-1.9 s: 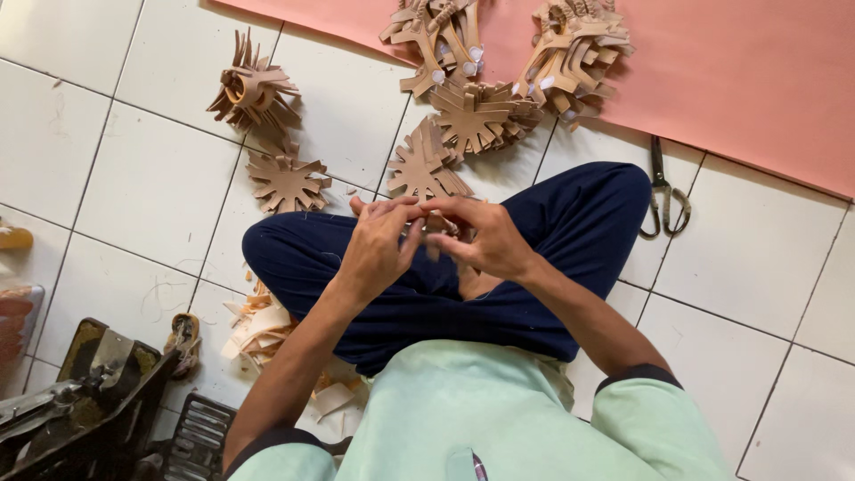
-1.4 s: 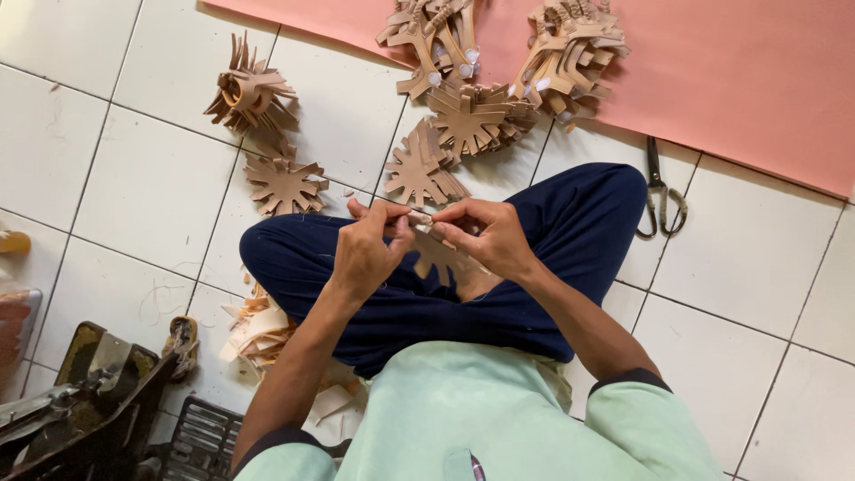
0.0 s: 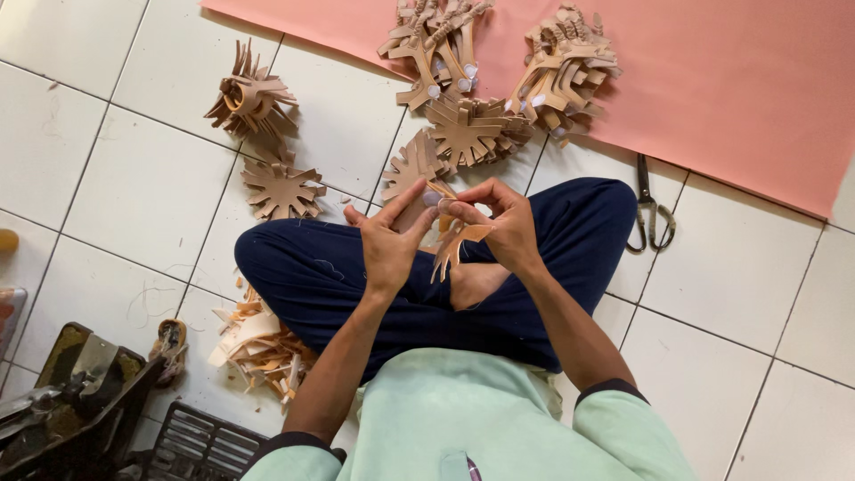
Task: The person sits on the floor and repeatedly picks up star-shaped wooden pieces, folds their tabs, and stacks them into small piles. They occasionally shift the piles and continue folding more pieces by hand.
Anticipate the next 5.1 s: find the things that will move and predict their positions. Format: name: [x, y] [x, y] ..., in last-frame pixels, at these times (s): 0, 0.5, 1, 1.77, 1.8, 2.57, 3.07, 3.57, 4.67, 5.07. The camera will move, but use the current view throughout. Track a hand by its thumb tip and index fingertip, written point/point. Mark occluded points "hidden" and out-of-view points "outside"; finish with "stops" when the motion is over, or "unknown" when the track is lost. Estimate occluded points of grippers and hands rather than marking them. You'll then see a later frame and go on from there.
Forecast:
tan star-shaped piece with looped strap: [450, 238] [444, 234] [433, 167] [218, 56] [210, 47] [244, 79] [237, 83] stops
left hand: [438, 216]/[423, 184] [435, 217]/[419, 185] [435, 215]/[402, 188] [235, 83]/[239, 75] [222, 71]/[226, 64] [279, 102]/[267, 81] [302, 96]/[282, 74] [500, 369]/[539, 367] [441, 69]/[425, 39] [437, 198]/[405, 143]
right hand: [456, 207]/[461, 198] [450, 213]/[459, 201] [458, 182]/[456, 154] [436, 206]/[431, 187] [437, 209]/[432, 191] [437, 217]/[434, 207] [429, 230]/[429, 217] [427, 233]/[428, 217] [463, 173]/[468, 170] [511, 90]/[508, 69]

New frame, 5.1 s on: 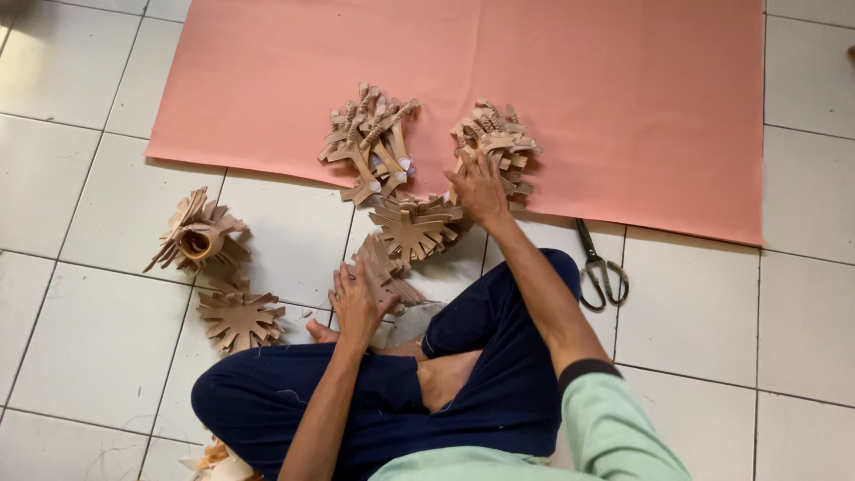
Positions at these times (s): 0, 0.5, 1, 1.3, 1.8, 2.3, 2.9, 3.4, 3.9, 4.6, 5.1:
loose pile of tan Y-shaped straps: [369, 139] [369, 139] [345, 125] [314, 69] stops
thick pile of tan Y-shaped straps: [493, 150] [548, 122] [549, 110] stops
thin stack of tan star-shaped pieces: [379, 273] [382, 267] [393, 265] [364, 261] [366, 182] [347, 125] [343, 132] stops
thick stack of tan star-shaped pieces: [417, 226] [417, 226] [417, 226] [417, 226] [419, 258] [410, 145] [417, 146] stops
left hand: [398, 292]/[357, 248] [398, 285]/[355, 251] [398, 275]/[366, 254] [366, 263]/[346, 239] [369, 184]/[359, 154] [355, 134]/[305, 96] [331, 395]/[329, 389] [355, 260]/[349, 244] [333, 201]/[325, 183] [296, 346]/[288, 347] [347, 357]/[340, 337]
right hand: [447, 182]/[440, 165] [484, 142]/[484, 124] [326, 154]/[378, 93] [347, 176]/[370, 131] [407, 272]/[427, 219] [406, 167]/[401, 105] [597, 328]/[638, 320] [580, 346]/[629, 326] [581, 344]/[623, 329] [587, 333]/[628, 325] [591, 328]/[631, 324]

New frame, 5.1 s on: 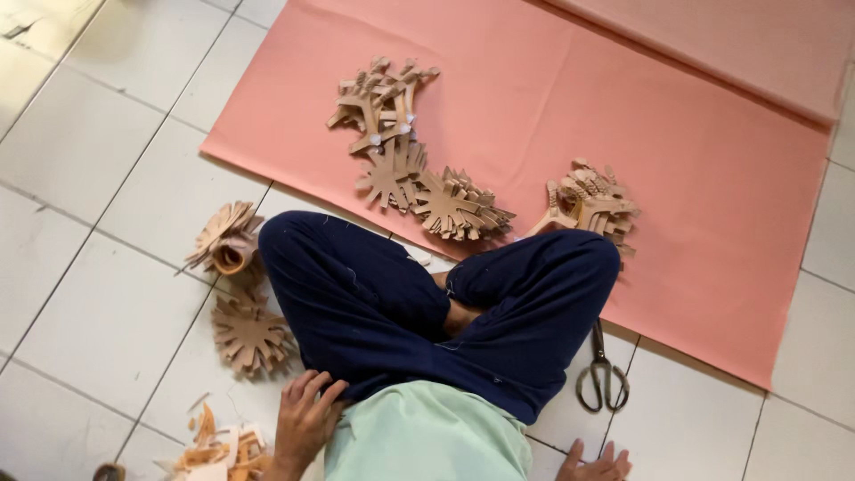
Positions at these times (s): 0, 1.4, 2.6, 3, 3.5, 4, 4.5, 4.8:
tan star-shaped piece with looped strap: [220, 237] [219, 233] [179, 189] [179, 180] [174, 192] stops
nested stack of folded tan pieces: [234, 253] [237, 250] [201, 207] [202, 201] [196, 204] stops
thick stack of tan star-shaped pieces: [460, 206] [460, 206] [460, 206] [460, 206] [483, 194] [489, 193] stops
tan Y-shaped strap: hidden hidden hidden hidden hidden [371, 117] [375, 118] [452, 246]
left hand: [342, 396]/[341, 377] [275, 264]/[246, 258] [229, 219]/[210, 200] [226, 214]/[202, 215] [335, 180]/[321, 184] [399, 154]/[383, 152] [391, 136]/[387, 138] [441, 256]/[441, 240]
right hand: [582, 425]/[623, 434] [550, 205]/[560, 189] [553, 205]/[564, 192] [496, 208]/[522, 177] [473, 225]/[472, 183] [477, 201]/[495, 177] [472, 192]/[485, 179] [455, 221]/[455, 201]

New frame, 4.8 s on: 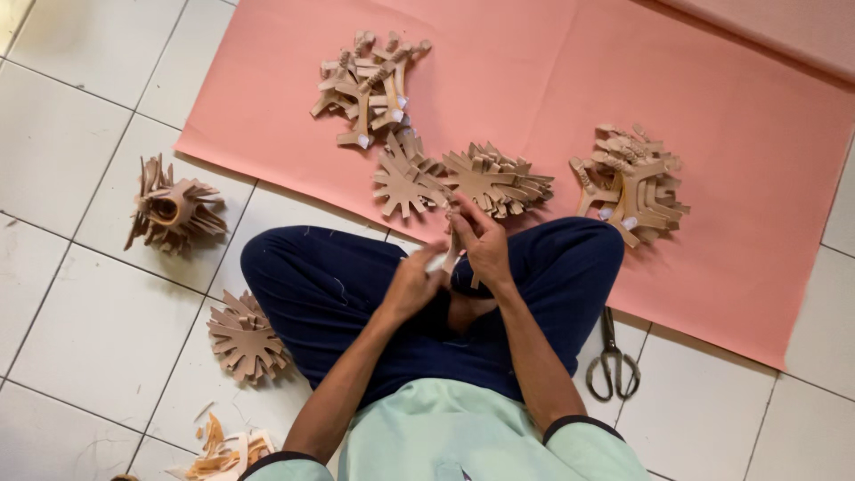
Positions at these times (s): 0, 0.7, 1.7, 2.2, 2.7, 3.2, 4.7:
tan Y-shaped strap: [453, 243] [459, 274] [504, 270] [473, 260] [457, 262] [486, 280] [463, 273]
tan star-shaped piece: hidden [405, 187] [418, 178] [436, 275] [433, 287] [448, 283] [431, 312]
left hand: [441, 254]/[441, 236] [423, 264]/[419, 247] [423, 187]/[422, 175] [423, 242]/[429, 223] [418, 264]/[428, 246] [435, 255]/[435, 244] [431, 279]/[433, 266]
right hand: [455, 217]/[454, 194] [430, 274]/[432, 255] [509, 230]/[504, 227] [458, 240]/[450, 235] [446, 263]/[446, 257] [448, 252]/[447, 254] [447, 279]/[458, 262]

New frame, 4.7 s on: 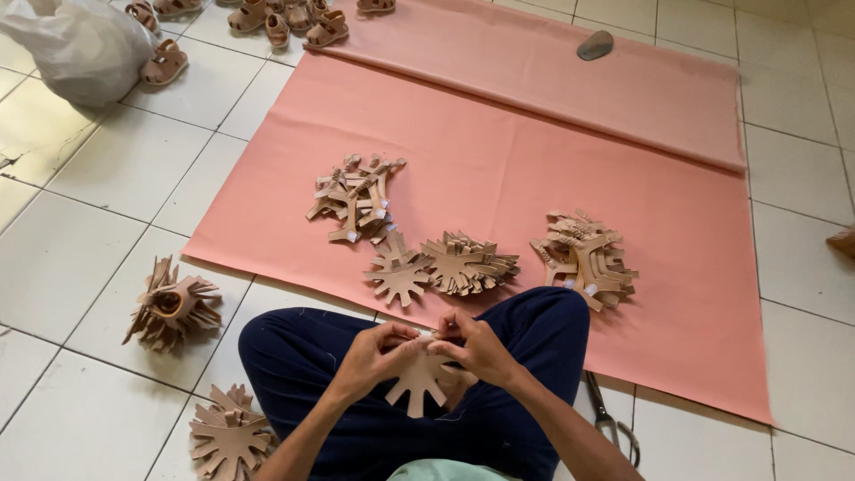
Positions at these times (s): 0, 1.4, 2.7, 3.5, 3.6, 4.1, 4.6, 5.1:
tan Y-shaped strap: [448, 341] [440, 317] [434, 324] [435, 326] [438, 328] [433, 325] [465, 311] [425, 338]
tan star-shaped piece: [419, 373] [429, 349] [423, 353] [424, 363] [426, 365] [423, 365] [423, 362] [427, 381]
left hand: [418, 346]/[419, 336] [420, 327]/[418, 308] [412, 318]/[414, 308] [415, 324]/[415, 313] [415, 325]/[414, 316] [417, 328]/[415, 313] [413, 327]/[407, 307] [432, 358]/[435, 313]
right hand: [433, 349]/[442, 333] [434, 329]/[436, 305] [429, 331]/[424, 305] [429, 335]/[427, 314] [427, 337]/[427, 320] [432, 339]/[434, 316] [439, 338]/[436, 312] [444, 342]/[434, 332]

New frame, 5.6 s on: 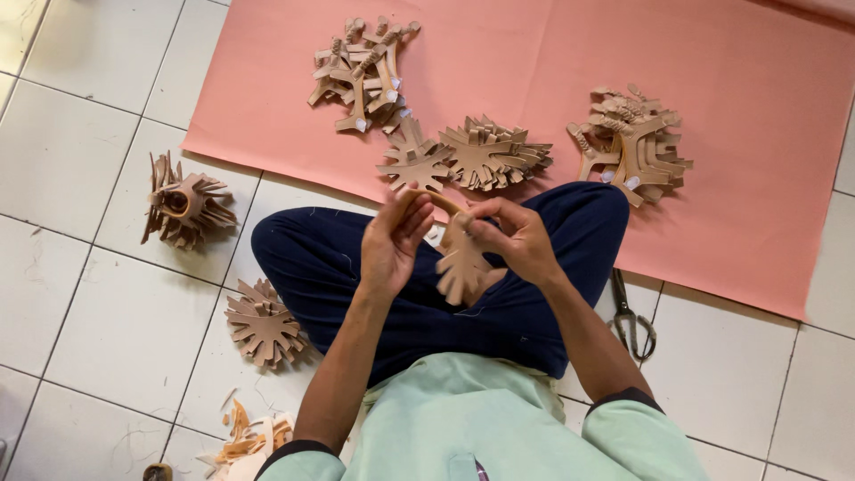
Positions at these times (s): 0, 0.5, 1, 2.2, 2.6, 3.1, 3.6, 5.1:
tan Y-shaped strap: [440, 202] [441, 211] [430, 204] [177, 199] [166, 198] stops
tan star-shaped piece: [464, 263] [453, 268] [403, 178] [150, 192] stops
tan Y-shaped strap: hidden hidden hidden hidden hidden [345, 97] [439, 199] [494, 245]
left hand: [395, 200]/[413, 185] [435, 229]/[426, 186] [441, 228]/[403, 192] [163, 192]/[153, 200] [277, 126]/[269, 127] [365, 96]/[357, 96] [444, 205]/[434, 190] [421, 157]/[410, 141]
right hand: [474, 226]/[468, 216] [456, 231]/[461, 223] [456, 209]/[457, 196] [424, 240]/[418, 227] [440, 212]/[433, 208] [430, 225]/[430, 216] [435, 170]/[438, 152] [492, 223]/[488, 215]

